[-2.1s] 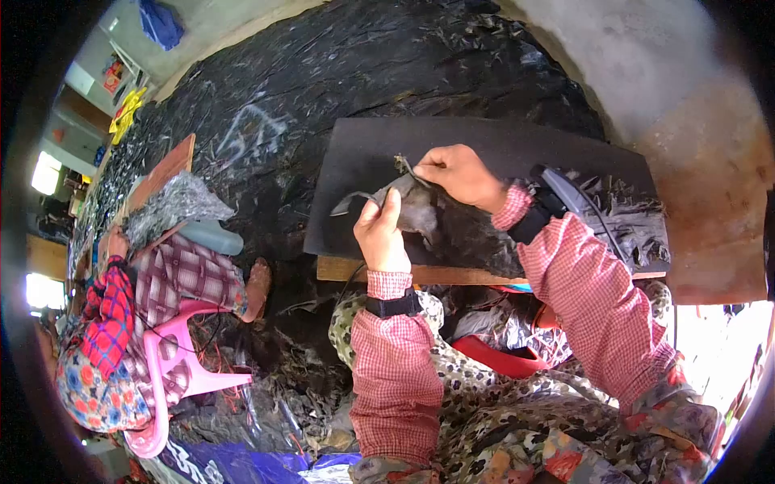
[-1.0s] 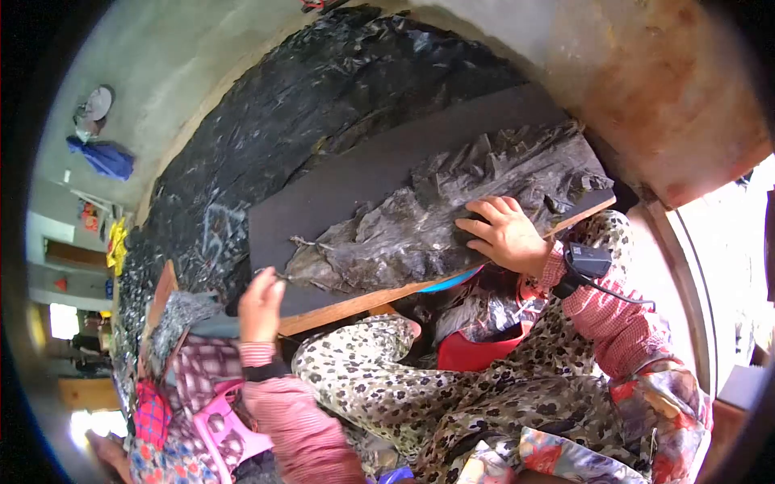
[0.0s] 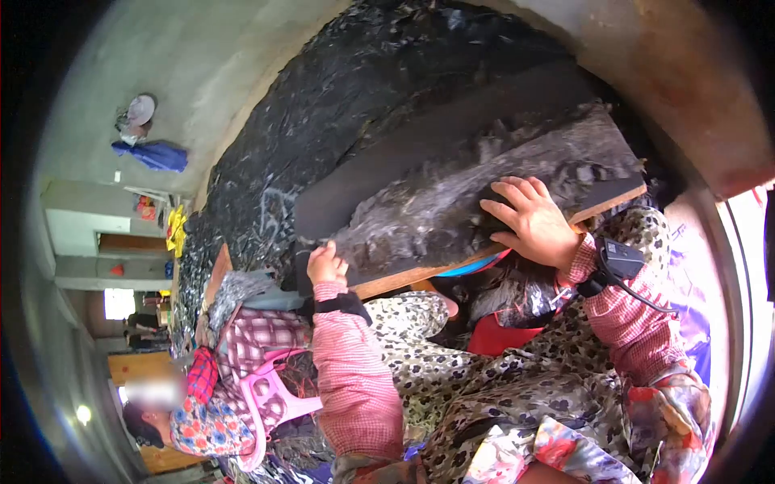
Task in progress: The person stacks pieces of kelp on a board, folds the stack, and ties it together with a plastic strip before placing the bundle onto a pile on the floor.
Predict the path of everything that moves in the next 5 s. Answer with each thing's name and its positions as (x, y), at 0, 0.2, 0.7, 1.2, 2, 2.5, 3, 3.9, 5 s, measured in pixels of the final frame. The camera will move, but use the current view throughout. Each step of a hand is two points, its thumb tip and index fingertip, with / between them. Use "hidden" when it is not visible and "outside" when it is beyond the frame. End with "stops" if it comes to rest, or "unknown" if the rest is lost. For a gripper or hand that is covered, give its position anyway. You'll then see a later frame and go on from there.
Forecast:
wrinkled grey-brown kelp sheet: (472, 194) (484, 188) (491, 186) (494, 185) (499, 190) (507, 187) (505, 192) (496, 198) (501, 185)
left hand: (331, 241)/(326, 242) (341, 245)/(334, 245) (456, 242)/(442, 212) (488, 243)/(484, 235) (486, 218)/(484, 182) (480, 215)/(469, 186) (474, 216)/(461, 190) (461, 248)/(459, 237) (431, 181)/(432, 182)
right hand: (501, 236)/(488, 203) (509, 228)/(503, 208) (544, 207)/(540, 191) (527, 226)/(533, 214) (504, 237)/(491, 262) (517, 239)/(516, 259) (504, 249)/(504, 275) (478, 258)/(474, 274) (474, 270)/(475, 284)

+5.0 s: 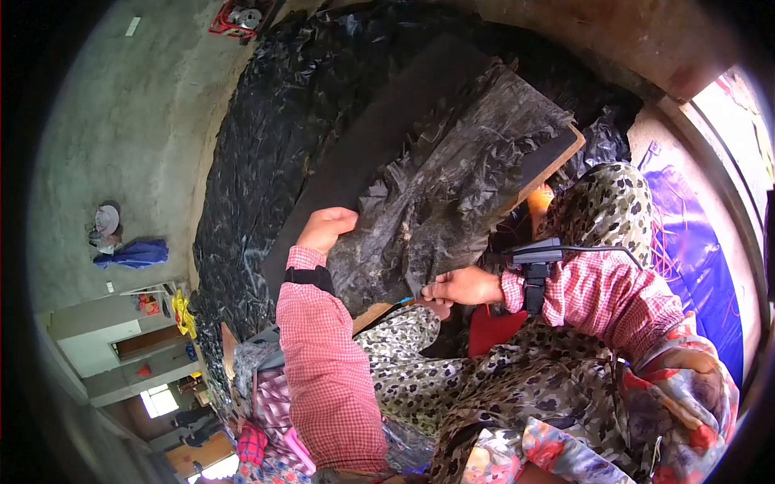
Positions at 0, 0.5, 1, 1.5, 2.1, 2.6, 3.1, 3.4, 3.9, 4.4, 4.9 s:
wrinkled grey-brown kelp sheet: (424, 194) (423, 191) (416, 181) (413, 181) (421, 180) (426, 176) (424, 182) (421, 184) (428, 174) (448, 140) (470, 125)
left hand: (355, 218)/(358, 217) (361, 206)/(354, 213) (313, 239)/(307, 237) (443, 218)/(437, 206) (432, 238)/(438, 227) (405, 221)/(412, 213) (417, 242)/(424, 227) (391, 154)/(378, 143) (410, 127)/(406, 126) (500, 171)/(492, 149) (486, 158)/(485, 147)
right hand: (424, 291)/(432, 302) (429, 294)/(432, 304) (437, 290)/(436, 292) (531, 136)/(522, 123) (508, 96)/(495, 81) (511, 170)/(502, 150) (511, 152)/(514, 137) (478, 192)/(480, 180) (478, 198)/(480, 181) (573, 116)/(562, 106) (561, 75)/(554, 65)

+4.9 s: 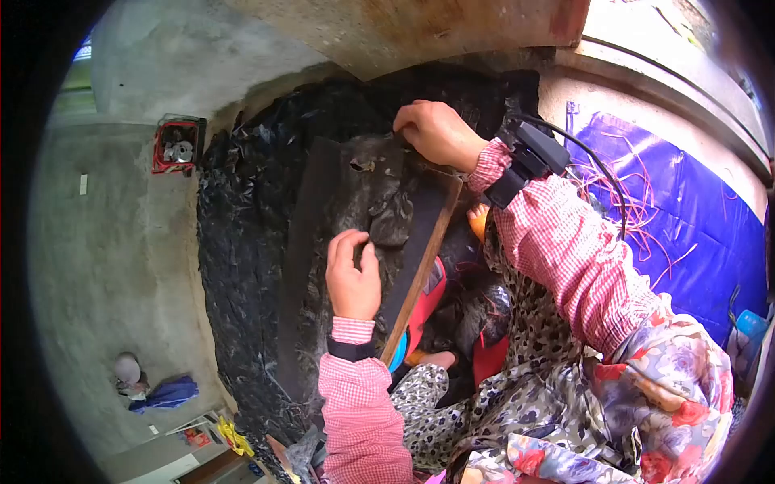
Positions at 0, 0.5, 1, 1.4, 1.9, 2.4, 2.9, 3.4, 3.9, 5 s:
wrinkled grey-brown kelp sheet: (345, 230) (343, 244) (346, 255) (366, 242) (369, 246) (362, 240) (360, 236) (363, 232) (372, 229) (326, 338)
left hand: (371, 248)/(366, 240) (390, 244)/(389, 233) (326, 194)/(324, 188) (344, 193)/(339, 190) (343, 177)/(337, 176) (323, 176)/(321, 170) (314, 164)/(316, 163) (308, 157)/(307, 154) (328, 155)/(327, 155) outside
right hand: (407, 129)/(397, 123) (431, 154)/(420, 153) (388, 190)/(380, 181) (387, 179)/(379, 171) (377, 168)/(371, 161) (408, 173)/(406, 167) (419, 178)/(420, 174) (416, 180)/(416, 174) (415, 172)/(416, 167) (362, 264)/(356, 259)

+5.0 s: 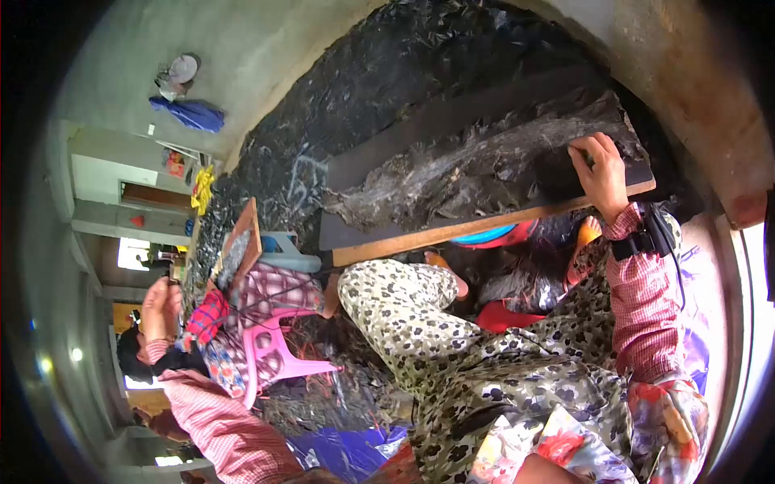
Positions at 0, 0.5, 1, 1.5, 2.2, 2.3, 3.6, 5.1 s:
wrinkled grey-brown kelp sheet: (472, 163) (476, 161) (487, 153) (491, 152) (485, 156) (486, 155) (471, 160) (493, 167)
left hand: (161, 285)/(166, 280) (370, 293)/(370, 281) (442, 182)/(440, 174) (439, 206)/(442, 197) (433, 211)/(434, 205) (432, 209)/(433, 204) (383, 229)/(382, 218) (337, 250)/(329, 236)
right hand: (575, 152)/(576, 145) (523, 211)/(520, 197) (519, 194)/(519, 172) (537, 171)/(535, 162) (494, 193)/(484, 178) (494, 195)/(486, 182) (492, 197)/(488, 191) (490, 199)/(485, 192)

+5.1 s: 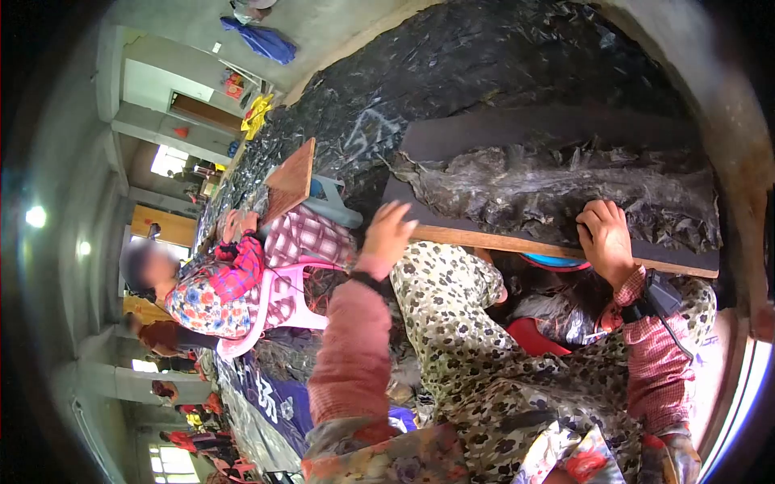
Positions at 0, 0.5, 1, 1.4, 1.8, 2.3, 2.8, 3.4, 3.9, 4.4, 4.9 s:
wrinkled grey-brown kelp sheet: (557, 191) (557, 191) (557, 191) (557, 191) (663, 190) (653, 182) (665, 188) (667, 195) (672, 210) stops
long dark kelp sheet: hidden hidden hidden hidden hidden hidden hidden (721, 209) (718, 208) (686, 185) (690, 206)
left hand: (412, 222)/(406, 205) (472, 317)/(469, 300) (564, 237)/(561, 204) (603, 254)/(611, 223) (680, 245)/(686, 233) (658, 214)/(664, 208) (676, 244)/(684, 223) (669, 265)/(687, 236) (668, 264)/(688, 239) unknown
right hand: (584, 228)/(582, 220) (584, 236)/(580, 218) (585, 248)/(584, 225) (749, 239)/(741, 236) (722, 234)/(696, 227) (719, 230)/(709, 225) (723, 231)/(698, 217) (752, 236)/(740, 210) (750, 205)/(744, 204) (707, 196)/(695, 204) (683, 233)/(669, 214)

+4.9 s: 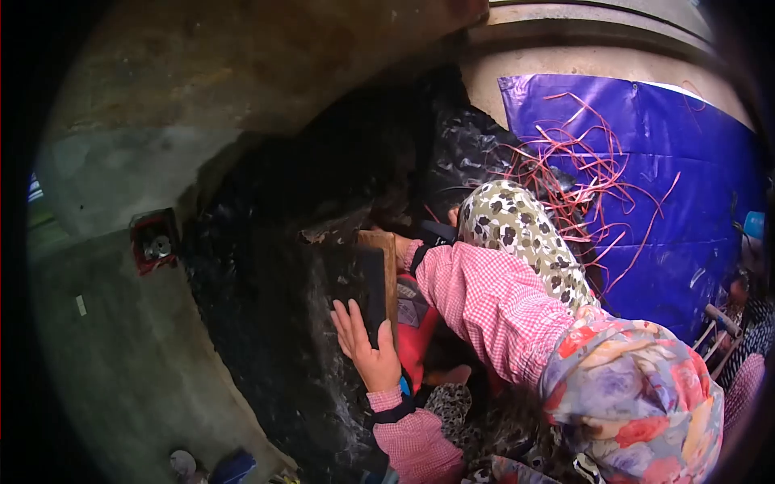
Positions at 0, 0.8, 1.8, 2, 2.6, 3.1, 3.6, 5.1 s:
wrinkled grey-brown kelp sheet: (325, 333) (318, 358) (318, 358) hidden hidden hidden hidden hidden
long dark kelp sheet: (339, 212) (294, 158) (311, 388) (314, 355) (324, 329) (326, 313) (329, 312) (329, 387)
left hand: (384, 325)/(350, 301) (367, 329)/(334, 312) (341, 430)/(342, 420) (293, 365)/(292, 356) (288, 315)/(288, 309) (274, 265)/(272, 264) (274, 263)/(275, 263) (348, 422)/(333, 414)
right hand: (370, 220)/(354, 243) (248, 112)/(247, 122) (328, 368)/(314, 360) (304, 297)/(295, 289) (327, 260)/(306, 259) (339, 273)/(332, 268) (343, 273)/(339, 267) (340, 369)/(330, 360)

